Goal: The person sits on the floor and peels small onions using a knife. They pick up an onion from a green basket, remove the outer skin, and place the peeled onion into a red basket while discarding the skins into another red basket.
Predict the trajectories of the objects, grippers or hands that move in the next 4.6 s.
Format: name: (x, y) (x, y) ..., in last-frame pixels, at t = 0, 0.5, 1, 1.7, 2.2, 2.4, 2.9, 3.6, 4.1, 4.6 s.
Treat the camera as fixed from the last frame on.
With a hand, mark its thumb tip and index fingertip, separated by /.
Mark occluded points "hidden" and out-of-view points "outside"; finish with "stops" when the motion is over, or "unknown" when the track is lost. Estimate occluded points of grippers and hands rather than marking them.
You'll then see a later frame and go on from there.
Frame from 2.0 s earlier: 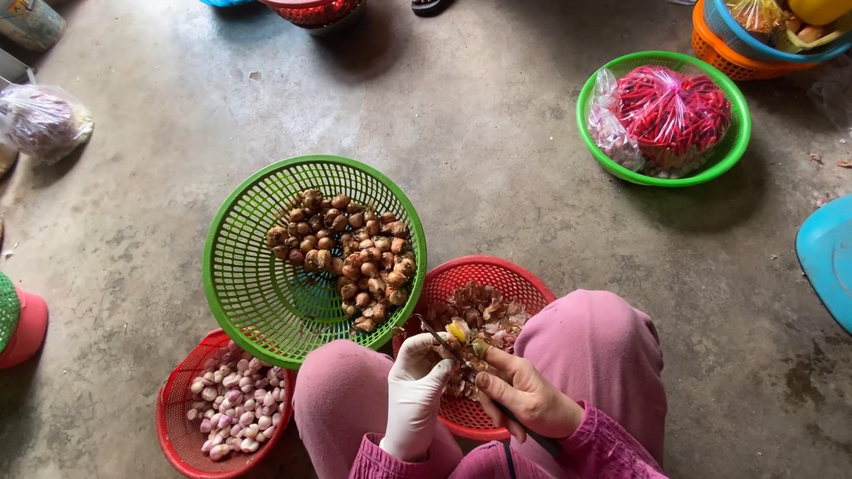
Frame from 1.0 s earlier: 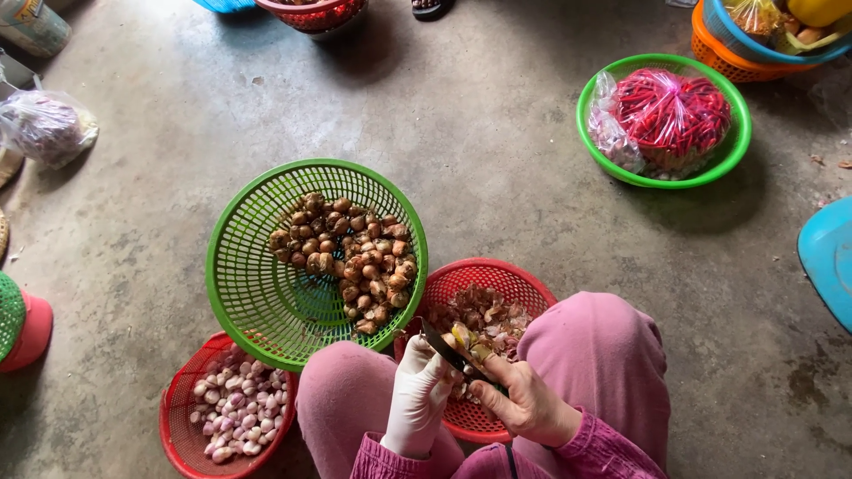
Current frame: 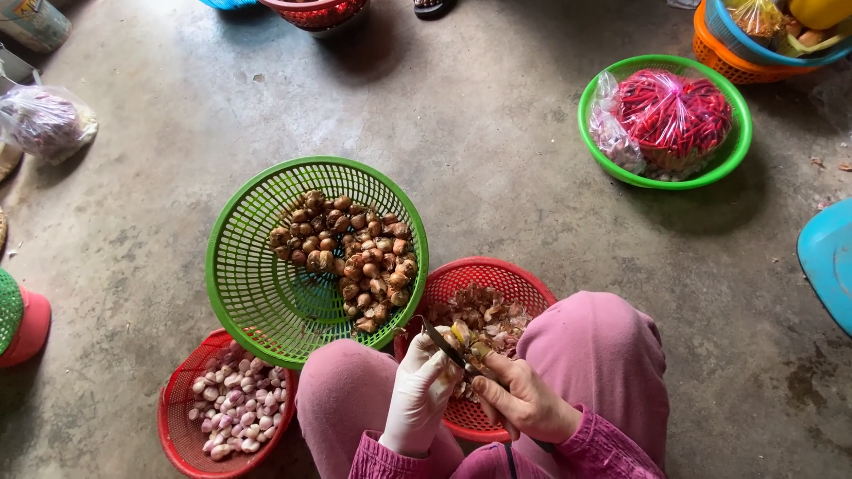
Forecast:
small knife with green handle: (479, 377) (484, 372) (506, 362) (501, 385) (486, 378) (486, 380) (489, 391) (490, 388) (489, 388) (503, 376)
small pale onion: (447, 349) (449, 347) (451, 353) (459, 349) (436, 359) (436, 362) (441, 351) (438, 354) stops
left hand: (445, 356)/(443, 333) (446, 356)/(449, 331) (452, 359)/(446, 338) (439, 351)/(449, 342) (448, 358)/(439, 342) (450, 367)/(443, 348) (442, 353)/(436, 342) (445, 356)/(436, 340) (452, 354)/(443, 347) (426, 356)/(423, 331)
right hand: (477, 383)/(453, 359) (481, 378)/(456, 354) (496, 350)/(480, 320) (491, 367)/(464, 341) (483, 380)/(460, 358) (483, 382)/(461, 347) (480, 379)/(455, 347) (480, 375)/(454, 348) (481, 377)/(457, 363) (495, 352)/(478, 320)

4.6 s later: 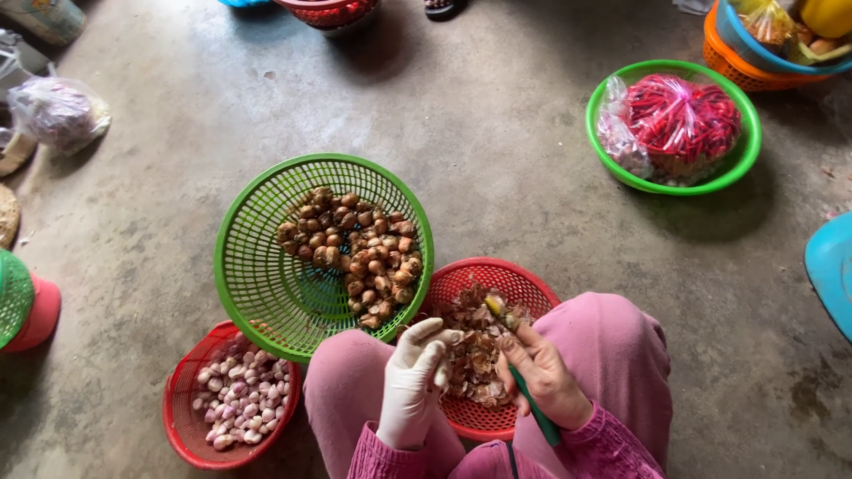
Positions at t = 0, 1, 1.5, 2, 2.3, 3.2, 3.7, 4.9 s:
small knife with green handle: (514, 369) (500, 384) (516, 388) (503, 392) (499, 392) (503, 391) stops
small pale onion: (446, 346) (463, 344) (478, 359) (462, 349) (463, 341) (466, 347) stops
left hand: (437, 346)/(435, 321) (463, 347)/(461, 328) (477, 364)/(473, 353) (452, 346)/(459, 343) (452, 347)/(459, 325) (466, 353)/(464, 339) stops
right hand: (507, 345)/(490, 313) (499, 377)/(473, 347) (497, 365)/(489, 322) (498, 378)/(476, 348) (495, 384)/(472, 353) (504, 379)/(478, 342) (507, 375)/(479, 351) (504, 380)/(477, 351)

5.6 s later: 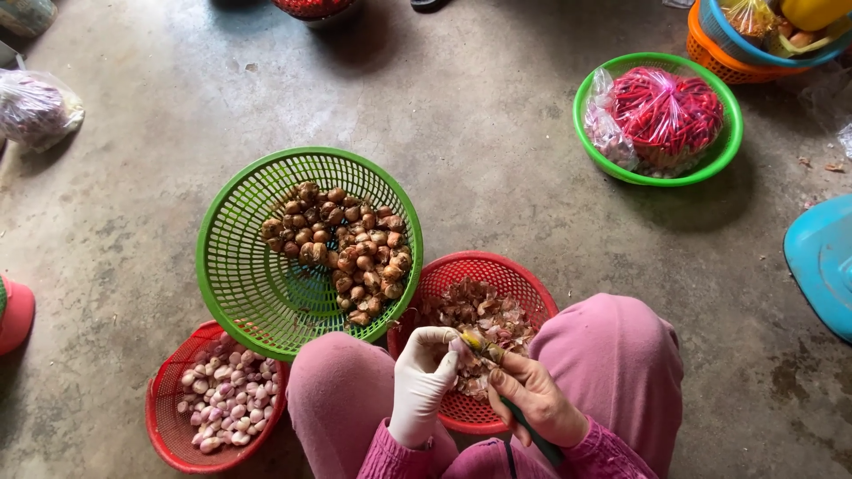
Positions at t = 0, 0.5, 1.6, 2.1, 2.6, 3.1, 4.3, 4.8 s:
small knife with green handle: (501, 392) (507, 385) (503, 395) (524, 402) (500, 386) (477, 379) stops
small onion, brown skin and purple flesh: hidden hidden hidden (338, 282) (327, 275) (433, 343) (449, 349) (447, 345)
left hand: (460, 354)/(453, 340) (451, 348)/(450, 332) (456, 360)/(453, 350) (233, 385)/(231, 375) (333, 282)/(326, 277) (441, 361)/(425, 338) (454, 364)/(445, 339) (457, 363)/(437, 330)
right hand: (494, 376)/(470, 346) (505, 374)/(482, 330) (496, 373)/(473, 339) (523, 391)/(500, 371) (498, 384)/(479, 358) (473, 382)/(450, 346) (483, 374)/(464, 340) (479, 376)/(465, 353)

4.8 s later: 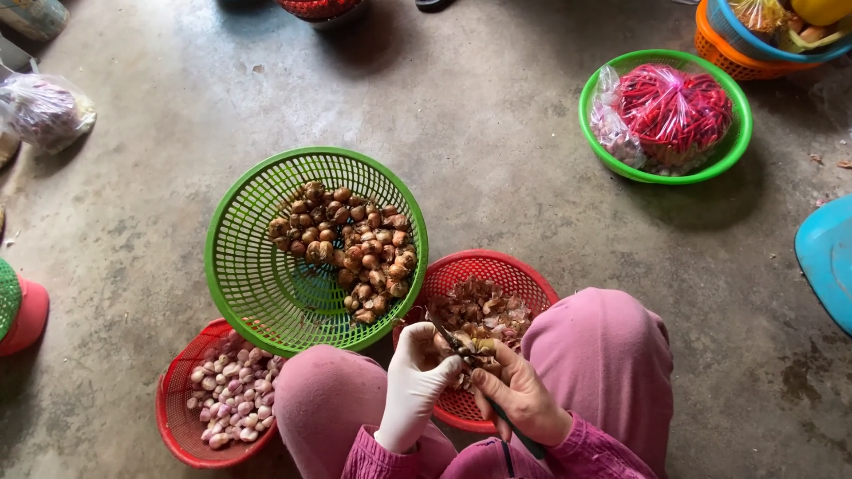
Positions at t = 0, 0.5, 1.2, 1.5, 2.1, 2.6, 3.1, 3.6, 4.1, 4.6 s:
small knife with green handle: (482, 379) (503, 378) (490, 386) (481, 379) (484, 382) (489, 377) (502, 390) (497, 388) (493, 388) (507, 387)
left hand: (456, 364)/(437, 331) (449, 364)/(442, 326) (448, 353)/(440, 327) (448, 355)/(440, 332) (453, 361)/(442, 335) (463, 367)/(448, 340) (454, 363)/(448, 333) (458, 371)/(451, 335) (457, 370)/(444, 337) (441, 356)/(453, 325)
right hand: (478, 377)/(465, 354) (499, 359)/(492, 318) (487, 376)/(466, 338) (483, 384)/(462, 350) (484, 383)/(461, 350) (484, 378)/(463, 350) (497, 375)/(472, 327) (494, 376)/(463, 357) (489, 379)/(460, 346) (502, 370)/(476, 354)

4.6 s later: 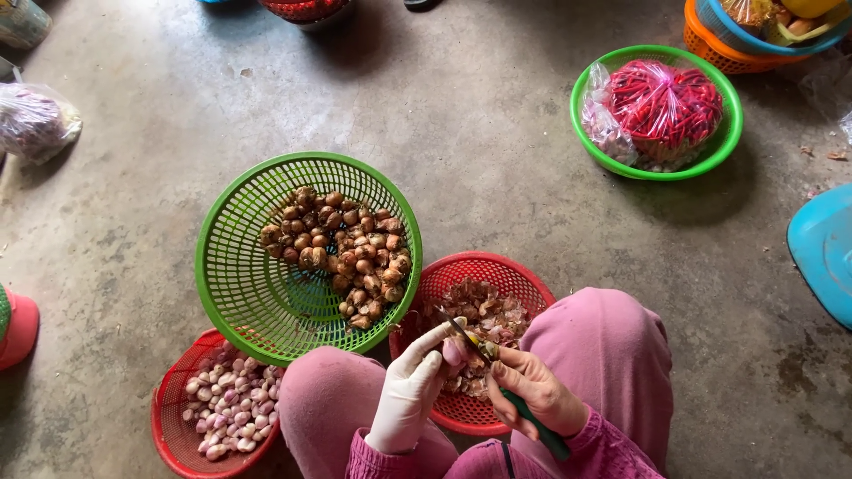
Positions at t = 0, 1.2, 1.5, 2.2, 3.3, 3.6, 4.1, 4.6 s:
small onion, brown skin and purple flesh: (454, 350) (446, 345) (452, 342) (453, 349) (446, 353) (448, 355) (454, 353) (458, 392)
left hand: (437, 357)/(449, 325) (445, 360)/(441, 332) (452, 359)/(448, 327) (449, 361)/(449, 335) (453, 359)/(438, 337) (450, 357)/(444, 341) (449, 360)/(449, 342) (451, 356)/(438, 355)
right hand: (498, 368)/(472, 353) (487, 378)/(462, 362) (492, 367)/(474, 363) (490, 374)/(469, 352) (486, 383)/(460, 360) (486, 382)/(460, 354) (493, 378)/(466, 357) (495, 372)/(472, 358)

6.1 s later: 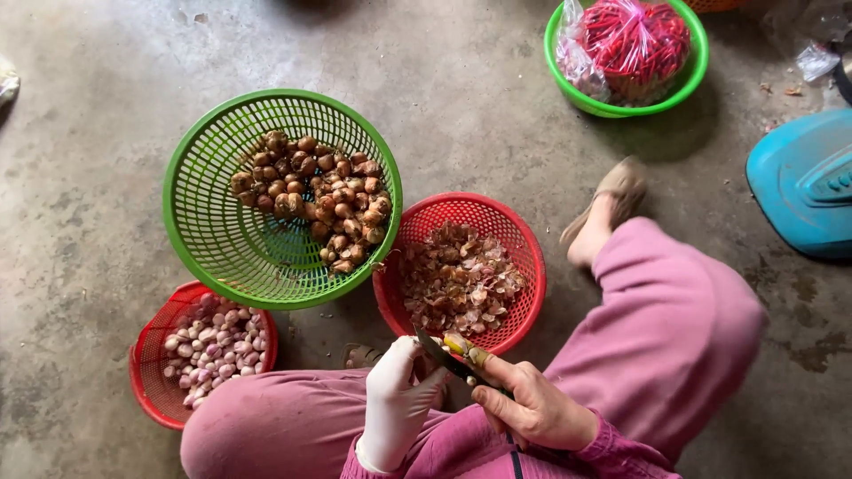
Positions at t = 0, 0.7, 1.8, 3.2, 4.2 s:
small knife with green handle: (477, 381) (515, 322) (515, 318) (473, 350) (465, 351)
small onion, brown skin and purple flesh: hidden (452, 281) (462, 288) (415, 302) (424, 301)
left hand: (451, 370)/(443, 339) (249, 357)/(207, 334) (465, 308)/(466, 305) (427, 318)/(426, 307) (423, 316)/(437, 317)
right hand: (478, 396)/(452, 347) (517, 325)/(504, 287) (508, 304)/(496, 281) (465, 348)/(449, 341) (461, 357)/(447, 324)

